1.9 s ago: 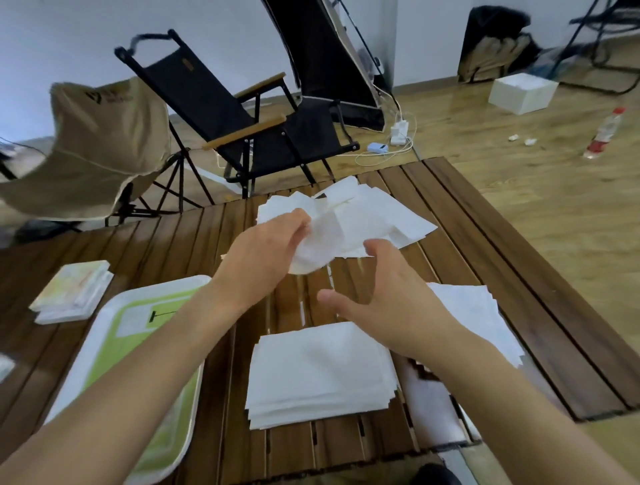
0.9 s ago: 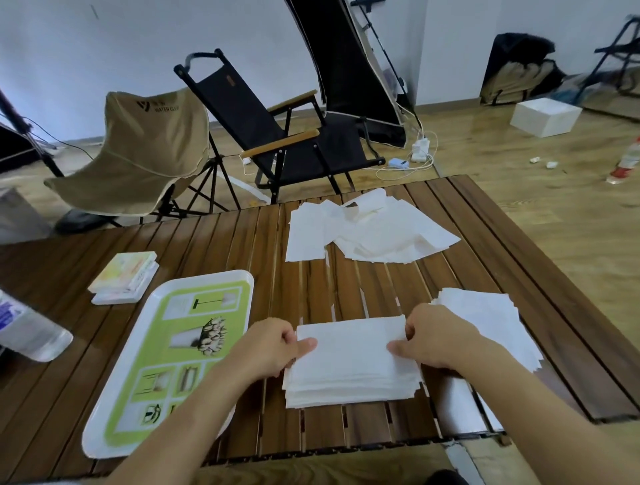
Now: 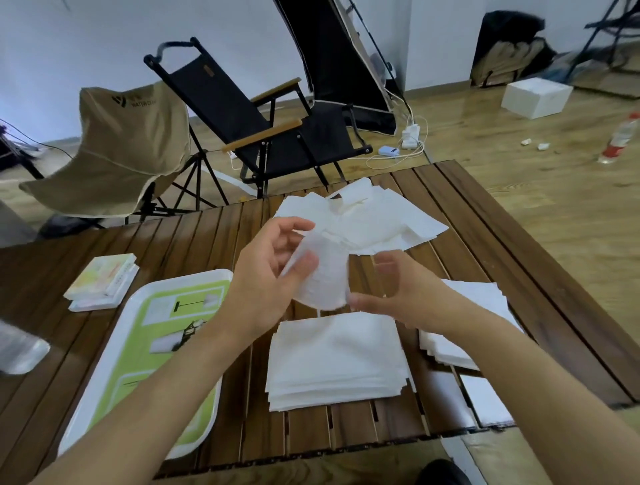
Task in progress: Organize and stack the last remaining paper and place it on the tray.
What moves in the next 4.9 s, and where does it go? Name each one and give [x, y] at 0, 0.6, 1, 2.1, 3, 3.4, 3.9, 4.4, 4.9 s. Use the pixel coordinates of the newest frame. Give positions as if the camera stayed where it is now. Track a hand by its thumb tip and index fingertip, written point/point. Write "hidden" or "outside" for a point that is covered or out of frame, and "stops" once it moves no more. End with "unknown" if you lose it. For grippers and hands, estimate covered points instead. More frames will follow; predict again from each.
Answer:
white paper napkin: [320, 270] [339, 347] [335, 350] [335, 350] hidden hidden hidden hidden hidden
white paper napkin: hidden hidden hidden [283, 248] [343, 338] [340, 351] [327, 364] stops
white paper napkin: hidden hidden hidden hidden hidden hidden [311, 213] [305, 222] [337, 300]
left hand: [314, 253]/[309, 227] [292, 327]/[276, 347] [284, 302]/[280, 304] [260, 243]/[254, 243] [287, 321]/[283, 328] [329, 343]/[327, 338] [315, 236]/[305, 212] [305, 229]/[306, 238] [316, 300]/[327, 290]
right hand: [341, 297]/[364, 263] [366, 328]/[396, 344] [384, 314]/[403, 324] [357, 294]/[380, 307] [374, 331]/[396, 352] [340, 345]/[349, 343] [388, 310]/[407, 322] [380, 302]/[399, 314] [343, 284]/[337, 290]

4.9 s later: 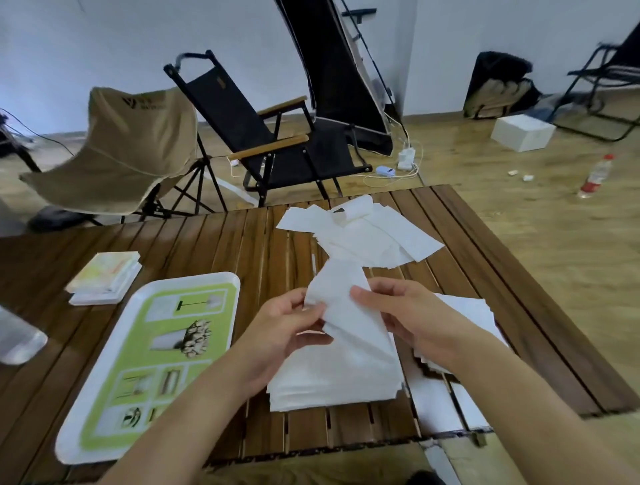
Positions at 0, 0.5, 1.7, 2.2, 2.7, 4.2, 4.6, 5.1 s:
white paper napkin: [345, 305] [339, 309] [344, 348] [337, 353] [327, 361] [327, 361] hidden hidden
white paper napkin: hidden hidden [407, 235] [407, 235] [407, 235] [352, 310] [332, 346] [343, 355]
left hand: [326, 304]/[335, 296] [323, 298]/[319, 312] [308, 340]/[310, 353] [295, 348]/[284, 368] [293, 349]/[268, 374] [333, 317]/[305, 250] [294, 322]/[276, 344] [300, 331]/[280, 333]
right hand: [352, 290]/[345, 296] [344, 300]/[346, 295] [361, 330]/[376, 345] [357, 334]/[388, 345] [393, 305]/[394, 307] [369, 271]/[374, 279] [366, 313]/[390, 331] [392, 309]/[394, 308]

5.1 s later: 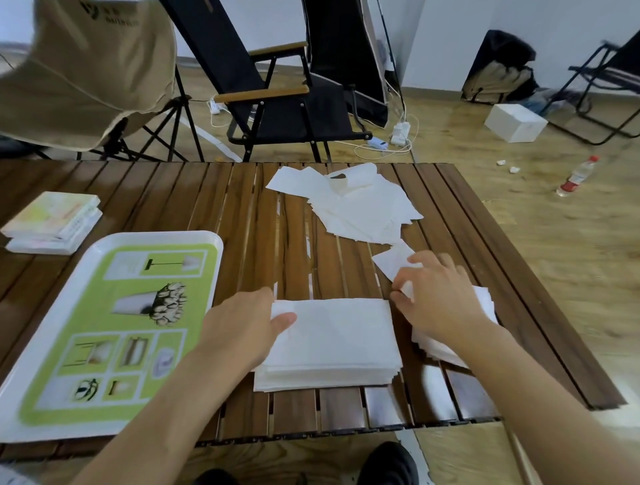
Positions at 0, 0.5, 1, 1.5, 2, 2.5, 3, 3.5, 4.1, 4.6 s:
small square white tissue: [394, 260] [409, 258] [348, 300] [462, 312] [485, 321] stops
white paper napkin: hidden hidden hidden hidden hidden [375, 215] [378, 207] [360, 193] [239, 160] [340, 232]
white paper napkin: hidden hidden hidden hidden hidden hidden hidden [404, 196] [285, 247] [271, 256]
left hand: [294, 306]/[269, 306] [294, 278]/[276, 279] [328, 274]/[328, 287] [325, 287]/[324, 297] [308, 290]/[301, 300] [351, 258]/[349, 239] [381, 220]/[372, 219] [328, 192]/[340, 196] [222, 191]/[225, 222] [280, 234]/[301, 225]
right hand: [395, 290]/[395, 289] [401, 255]/[401, 247] [361, 273]/[354, 270] [472, 295]/[464, 298] [472, 303]/[491, 284] [448, 284]/[456, 294] [444, 270]/[452, 286] [436, 274]/[447, 290] [393, 291]/[406, 301] [387, 257]/[355, 279]

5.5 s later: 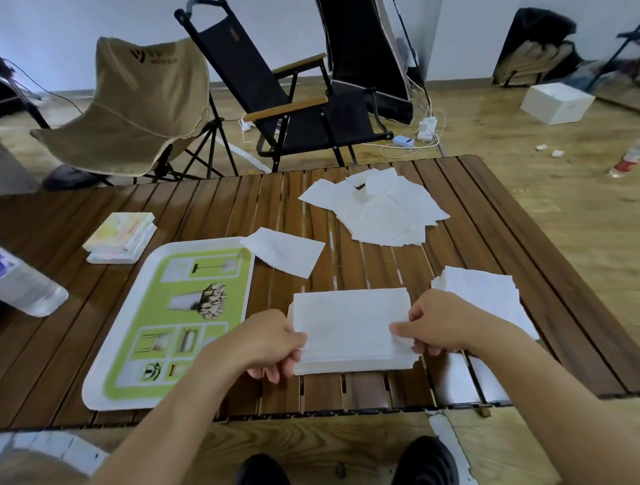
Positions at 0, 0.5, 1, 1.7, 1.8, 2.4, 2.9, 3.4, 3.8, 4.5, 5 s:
white paper napkin: [284, 251] [284, 251] [372, 273] [353, 319] [353, 320] [356, 325] stops
white paper napkin: hidden hidden hidden hidden hidden hidden hidden hidden [308, 255] [328, 230] [343, 281]
loose pile of white napkins: [382, 208] [382, 208] [382, 208] [382, 208] [382, 208] [382, 208] [394, 207] [359, 241] [343, 242] stops
left hand: [302, 334]/[296, 359] [264, 259]/[275, 254] [321, 271]/[337, 267] [315, 296]/[302, 306] [314, 296]/[300, 305] [342, 249]/[333, 239] [366, 216]/[362, 214] [298, 234]/[289, 252] [302, 265]/[302, 226] [298, 207]/[320, 210] [321, 259]/[321, 259]
right hand: [391, 323]/[416, 344] [407, 301]/[430, 322] [366, 294]/[388, 217] [382, 315]/[407, 336] [380, 316]/[406, 336] [416, 301]/[446, 312] [424, 286]/[453, 302] [411, 292]/[443, 307] [408, 290]/[438, 305] [412, 248]/[426, 269] [384, 262]/[370, 239]

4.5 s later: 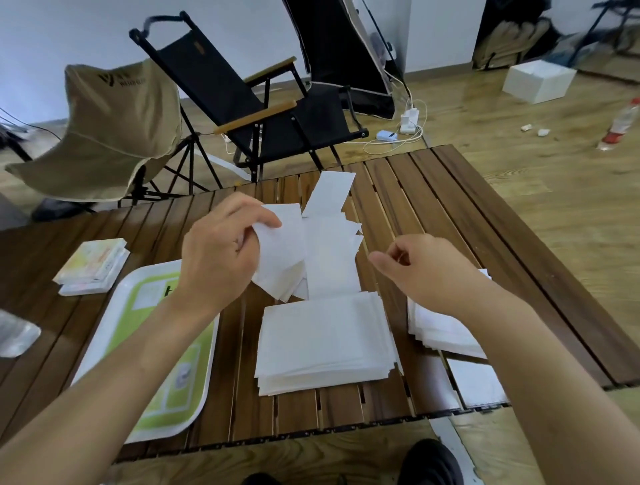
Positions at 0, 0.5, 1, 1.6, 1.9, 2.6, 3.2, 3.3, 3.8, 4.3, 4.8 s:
white paper napkin: [278, 243] [281, 300] [323, 336] [319, 335] [319, 335] hidden hidden hidden hidden hidden hidden
white paper napkin: hidden hidden [325, 260] [325, 260] [332, 258] [323, 313] [319, 332] [320, 334] stops
white paper napkin: hidden hidden hidden hidden hidden hidden [253, 230] [253, 230] [253, 230] [271, 245] [308, 276]
left hand: [245, 222]/[270, 222] [248, 281]/[246, 282] [280, 317]/[294, 328] [297, 272]/[283, 288] [325, 268]/[305, 276] [294, 298]/[297, 296] [276, 312]/[260, 331] [278, 316]/[263, 333] [286, 272]/[278, 257] [276, 233]/[278, 227] [249, 276]/[262, 285]
right hand: [371, 252]/[390, 272] [332, 274]/[324, 248] [347, 296]/[386, 304] [364, 312]/[382, 300] [355, 337]/[376, 318] [338, 291]/[352, 240] [354, 307]/[376, 317] [354, 310]/[376, 316] [365, 296]/[379, 304] [353, 277]/[375, 295] [349, 263]/[346, 281]

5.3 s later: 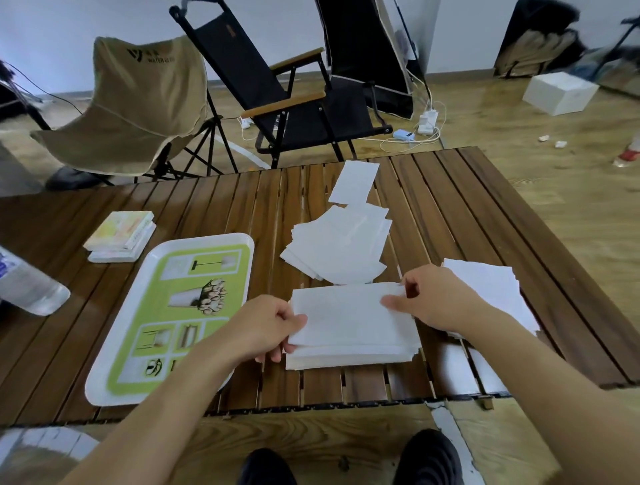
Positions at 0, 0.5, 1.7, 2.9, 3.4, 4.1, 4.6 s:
white paper napkin: [342, 248] [342, 248] [346, 273] [355, 316] [344, 321] stops
white paper napkin: hidden hidden hidden [317, 245] [317, 245] [319, 231] [357, 266]
left hand: [304, 313]/[292, 334] [305, 315]/[287, 328] [301, 250]/[301, 264] [309, 299]/[302, 290] [293, 291]/[287, 301] [298, 224]/[291, 227] [312, 244]/[312, 242]
right hand: [381, 298]/[414, 303] [378, 264]/[389, 276] [404, 249]/[398, 251] [387, 280]/[396, 275] [350, 329]/[371, 320] [391, 274]/[407, 282] [395, 262]/[387, 271]

